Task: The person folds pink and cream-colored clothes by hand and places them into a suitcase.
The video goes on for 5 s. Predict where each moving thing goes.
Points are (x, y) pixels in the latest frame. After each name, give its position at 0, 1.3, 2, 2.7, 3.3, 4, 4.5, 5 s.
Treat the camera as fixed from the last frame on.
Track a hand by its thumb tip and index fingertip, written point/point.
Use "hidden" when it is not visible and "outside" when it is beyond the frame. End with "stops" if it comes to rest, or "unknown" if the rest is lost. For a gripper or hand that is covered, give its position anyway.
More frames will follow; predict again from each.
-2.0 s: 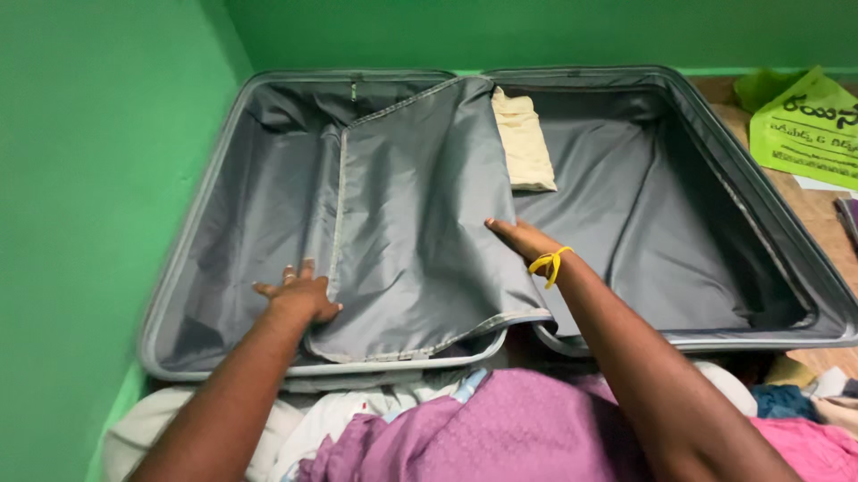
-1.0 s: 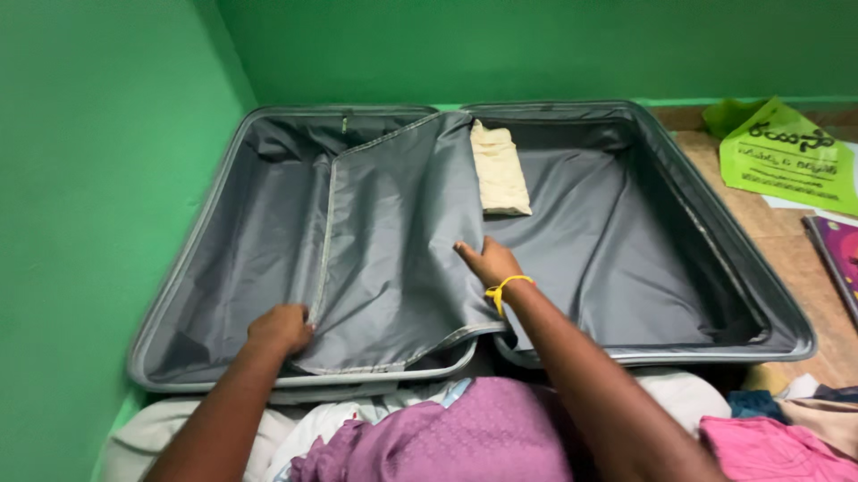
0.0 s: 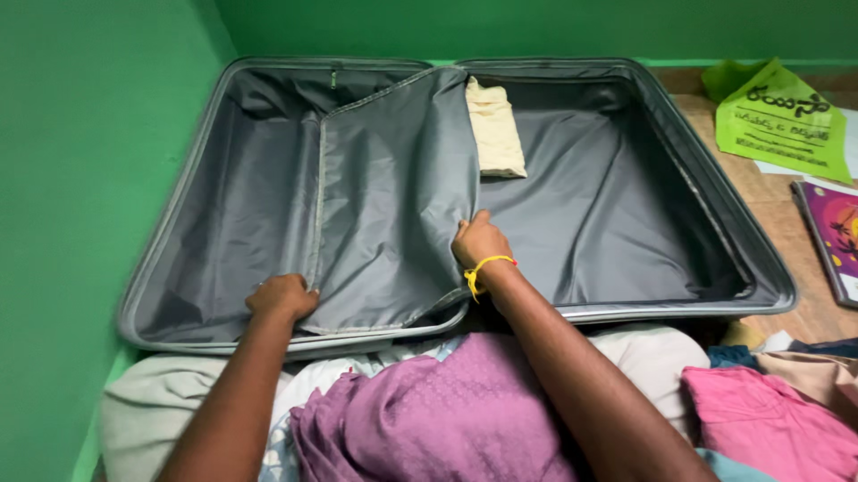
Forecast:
pink garment: (771, 426) (771, 426) (771, 426) (736, 394) (407, 287) (398, 210) (399, 167) (424, 181)
left hand: (317, 292)/(303, 286) (348, 306)/(336, 298) (647, 406)/(656, 376) (717, 348)/(700, 253) (351, 228)/(361, 204) (271, 264)/(278, 238) (199, 179)/(212, 161) (115, 200)/(140, 169)
right hand: (464, 220)/(481, 225) (482, 260)/(500, 251) (678, 356)/(671, 317) (700, 295)/(709, 278) (381, 239)/(370, 195) (414, 89)/(437, 85) (582, 104)/(575, 91) (688, 85)/(675, 77)

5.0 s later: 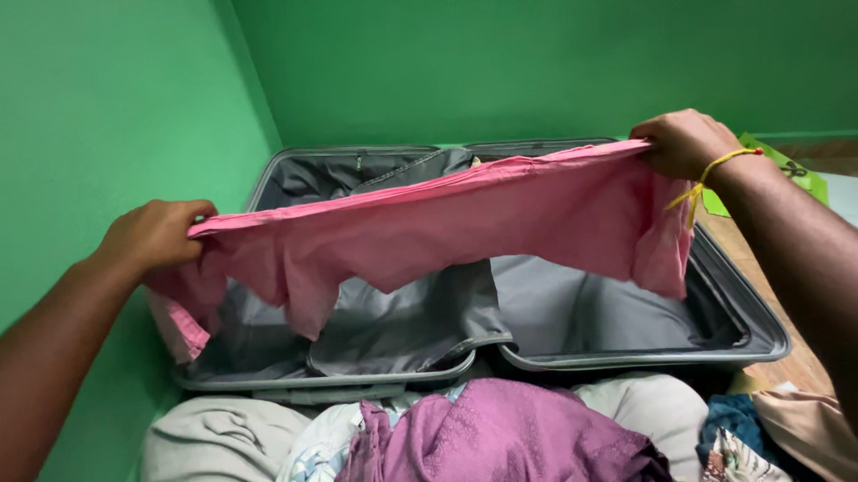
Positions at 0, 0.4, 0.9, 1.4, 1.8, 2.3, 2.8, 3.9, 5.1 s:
pink garment: (436, 230) (428, 246) (415, 198) (452, 239) (439, 237) (433, 242) (436, 240) (448, 238) (445, 234)
left hand: (192, 247)/(212, 223) (177, 274)/(176, 251) (173, 156)/(206, 155) (297, 300)/(281, 287) (307, 304)/(299, 288) (321, 311)/(320, 281) (328, 313)/(320, 291) (320, 335)/(312, 320) (299, 287)/(290, 271)
right hand: (645, 153)/(635, 147) (686, 179)/(689, 171) (640, 132)/(625, 135) (605, 276)/(618, 276) (457, 257)/(466, 234) (392, 341)/(384, 312) (349, 313)/(338, 276) (348, 351)/(357, 335) (363, 302)/(356, 273)

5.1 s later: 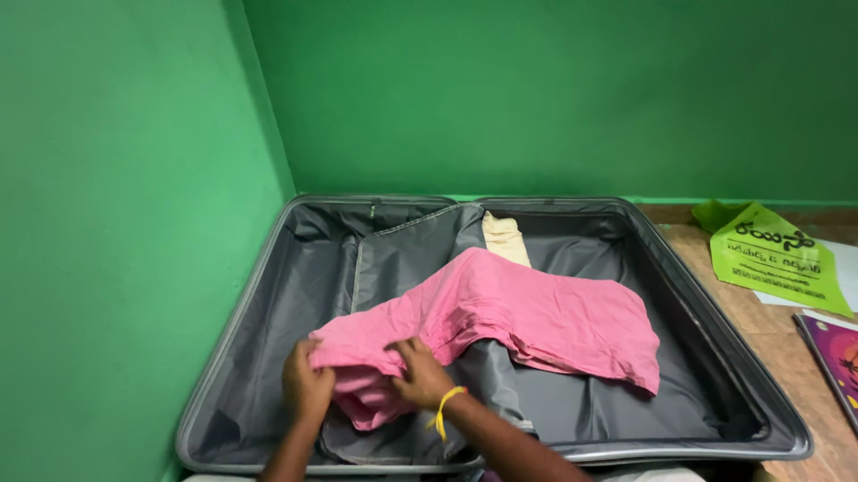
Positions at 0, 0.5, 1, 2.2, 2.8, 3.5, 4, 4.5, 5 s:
pink garment: (483, 308) (454, 306) (464, 298) (484, 321) (485, 294) (472, 273) (494, 308) (471, 318) (457, 328)
left hand: (326, 358)/(318, 341) (379, 202)/(357, 177) (378, 212)/(387, 207) (416, 295)/(415, 289) (370, 336)/(370, 320) (258, 244)/(266, 232) (277, 332)/(279, 343) (289, 373)/(276, 359) (282, 384)/(285, 368)
right hand: (394, 378)/(387, 345) (382, 208)/(371, 189) (442, 191)/(434, 184) (416, 296)/(412, 278) (482, 122)/(470, 127) (520, 166)/(506, 171) (353, 346)/(354, 351) (403, 341)/(378, 336) (457, 294)/(455, 293)

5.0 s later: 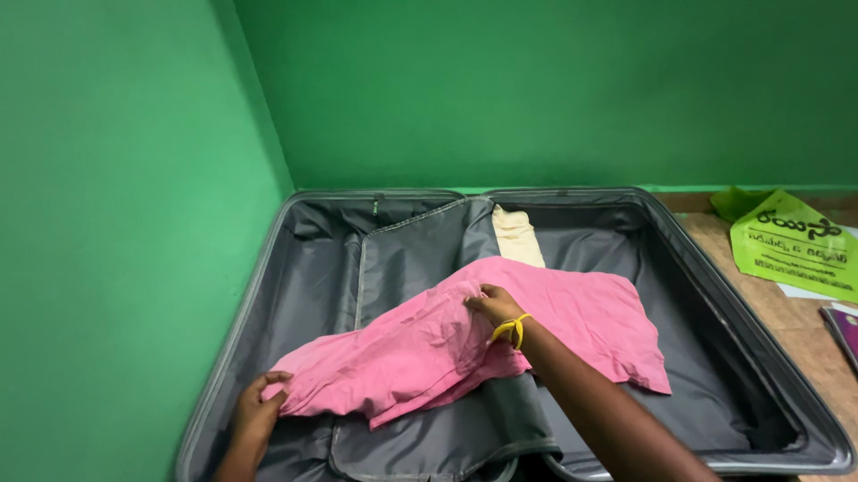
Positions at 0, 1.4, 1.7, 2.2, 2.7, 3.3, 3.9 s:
pink garment: (466, 335) (468, 329) (469, 330) (478, 332) (474, 335) (466, 331) (451, 305)
left hand: (286, 395)/(288, 378) (301, 368)/(301, 363) (332, 382)/(333, 377) (325, 380)/(313, 365) (330, 384)/(331, 375) (297, 360)/(284, 327) (269, 300)/(252, 258)
right hand: (466, 299)/(464, 298) (498, 309)/(506, 286) (469, 337)/(479, 295) (487, 342)/(479, 300) (484, 339)/(479, 302) (478, 345)/(484, 311) (497, 296)/(470, 291)

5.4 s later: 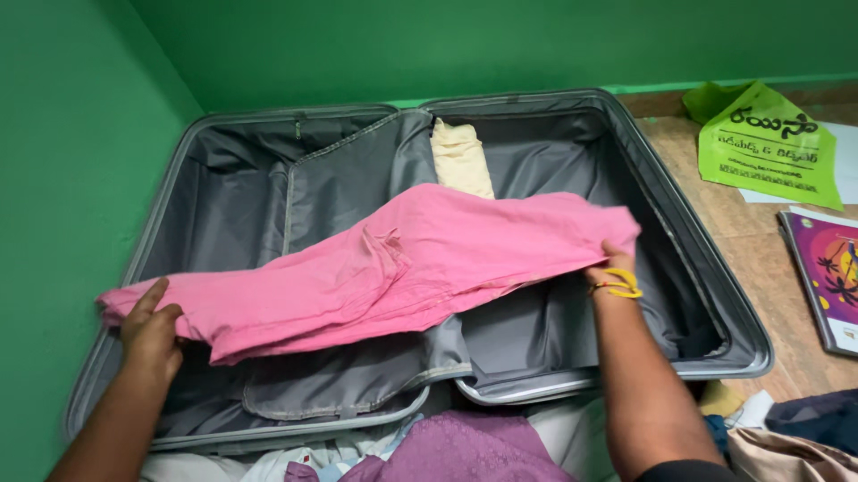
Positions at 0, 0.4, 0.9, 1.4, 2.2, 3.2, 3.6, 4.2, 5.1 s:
pink garment: (395, 268) (406, 267) (420, 268) (423, 256) (385, 267) (341, 271) (386, 265) (373, 269) (447, 253)
left hand: (182, 309)/(167, 279) (204, 289)/(190, 258) (251, 307)/(230, 283) (225, 304)/(204, 276) (216, 293)/(199, 261) (201, 289)/(182, 252) (198, 259)/(177, 223) (188, 264)/(163, 224) (376, 236)/(385, 191)
right hand: (605, 234)/(611, 217) (619, 258)/(621, 245) (662, 260)/(647, 242) (632, 216)/(623, 194) (518, 206)/(504, 187) (489, 211)/(479, 210) (604, 228)/(589, 233) (493, 255)/(502, 231) (549, 268)/(584, 254)

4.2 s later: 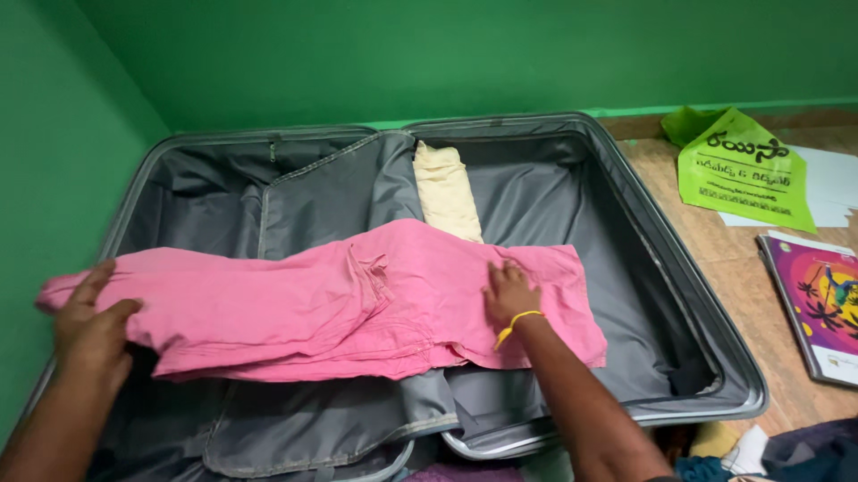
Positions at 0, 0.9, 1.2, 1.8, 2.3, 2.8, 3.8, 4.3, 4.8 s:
pink garment: (355, 305) (436, 288) (448, 289) (449, 287) (451, 286) (448, 286) (444, 286) (421, 293) (357, 306)
left hand: (144, 305)/(117, 259) (359, 273)/(371, 225) (399, 307)/(440, 266) (401, 324)/(450, 287) (418, 304)/(472, 277) (344, 286)/(296, 281) (362, 303)/(372, 315) (301, 306)/(314, 312) (197, 324)/(203, 315)
right hand: (484, 287)/(493, 261) (542, 301)/(577, 286) (541, 302)/(575, 286) (541, 303)/(576, 287) (546, 306)/(577, 289) (547, 305)/(578, 288) (545, 306)/(576, 281) (555, 303)/(579, 282) (521, 287)/(521, 282)

